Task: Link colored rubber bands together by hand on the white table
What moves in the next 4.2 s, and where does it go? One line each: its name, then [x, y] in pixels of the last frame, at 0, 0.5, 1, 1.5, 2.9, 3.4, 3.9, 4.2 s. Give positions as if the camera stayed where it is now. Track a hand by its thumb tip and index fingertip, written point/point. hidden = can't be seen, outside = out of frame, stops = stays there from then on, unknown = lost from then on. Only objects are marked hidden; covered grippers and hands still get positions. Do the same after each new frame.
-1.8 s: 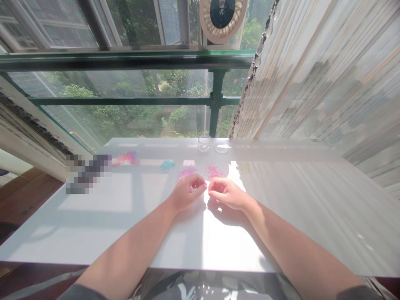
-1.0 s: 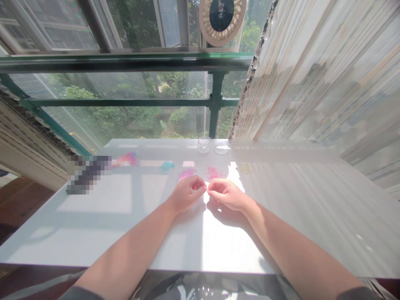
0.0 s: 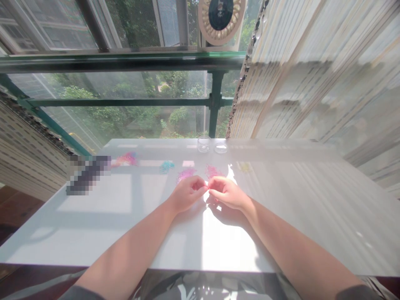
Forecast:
small pale yellow rubber band: [208, 188] [208, 189] [207, 190] [207, 189] [208, 189] [209, 189] [222, 175] [249, 164]
right hand: [209, 192]/[209, 192] [207, 194]/[209, 194] [209, 192]/[211, 194] [210, 193]/[211, 193] [212, 192]/[212, 193] [212, 192]/[213, 193] [227, 178]/[225, 179] [254, 164]/[249, 165]

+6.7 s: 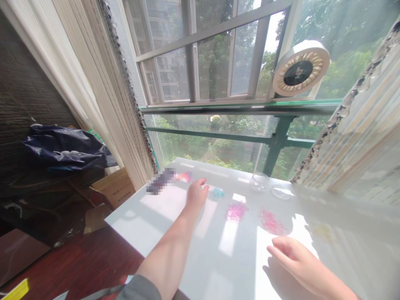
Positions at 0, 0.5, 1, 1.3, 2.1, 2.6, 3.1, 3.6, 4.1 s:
small pale yellow rubber band: [207, 183] [236, 201] [262, 227] [265, 234] [266, 236] [262, 228] [262, 233] stops
left hand: [206, 187]/[206, 180] [233, 202]/[238, 201] [260, 228]/[263, 229] [262, 234]/[264, 235] [262, 238]/[265, 231] [251, 229]/[258, 223] [256, 233]/[257, 235] [254, 232]/[255, 235] [253, 232]/[256, 231]
right hand: [269, 244]/[291, 257] [268, 245]/[288, 257] [261, 242]/[266, 244] [263, 236]/[262, 243] [267, 234]/[271, 249] [267, 234]/[272, 244] [266, 235]/[267, 241] [263, 238]/[264, 243] [266, 237]/[267, 242]

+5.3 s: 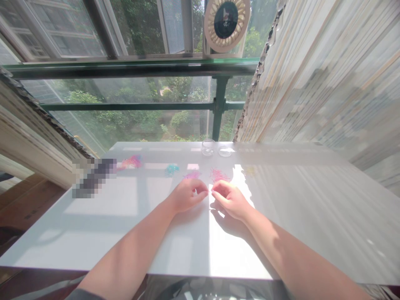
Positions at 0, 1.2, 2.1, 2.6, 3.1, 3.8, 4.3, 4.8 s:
small pale yellow rubber band: [210, 191] [210, 192] [212, 193] [215, 189] [229, 182] [236, 173] hidden hidden
left hand: [205, 193]/[206, 196] [205, 193]/[207, 197] [205, 195]/[207, 197] [205, 195]/[207, 196] [206, 195]/[207, 197] [205, 195]/[207, 196] [201, 191]/[203, 192] [166, 172]/[154, 167]
right hand: [213, 193]/[213, 195] [215, 193]/[214, 196] [215, 193]/[215, 196] [218, 190]/[218, 193] [231, 182]/[231, 185] [239, 175]/[236, 175] [229, 181]/[231, 187] [213, 199]/[221, 208]

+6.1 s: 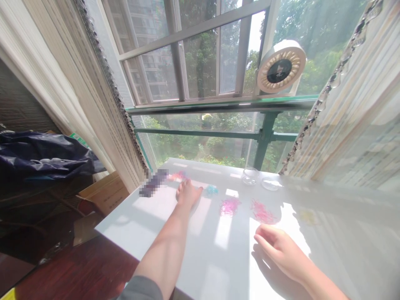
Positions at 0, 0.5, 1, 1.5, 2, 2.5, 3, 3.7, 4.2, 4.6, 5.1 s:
small pink rubber band: hidden hidden hidden hidden [180, 178] [201, 186] [259, 225] stops
left hand: [201, 188]/[191, 180] [193, 179]/[191, 174] [185, 176]/[186, 175] [183, 183]/[184, 180] [180, 177]/[179, 177] [202, 184]/[200, 184] [259, 224]/[259, 227] [252, 225]/[256, 227] [251, 223]/[254, 224] [250, 223]/[253, 224] [248, 222]/[251, 225]
right hand: [256, 235]/[264, 248] [256, 235]/[264, 248] [257, 236]/[265, 248] [256, 234]/[263, 247] [256, 234]/[263, 247] [256, 234]/[262, 246] [256, 231]/[256, 231] [257, 229]/[259, 235] [260, 230]/[260, 237] [259, 231]/[261, 238] [263, 227]/[263, 234]

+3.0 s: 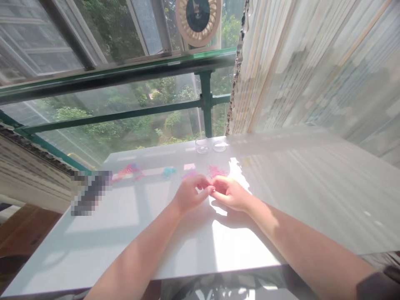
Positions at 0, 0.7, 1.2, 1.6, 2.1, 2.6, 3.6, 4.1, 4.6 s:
right hand: [211, 193]/[211, 193] [212, 192]/[214, 195] [214, 191]/[215, 196] [214, 192]/[216, 197] [216, 187]/[217, 192] [214, 191]/[213, 194] [214, 192]/[213, 194] [216, 190]/[215, 192] [218, 189]/[217, 192]

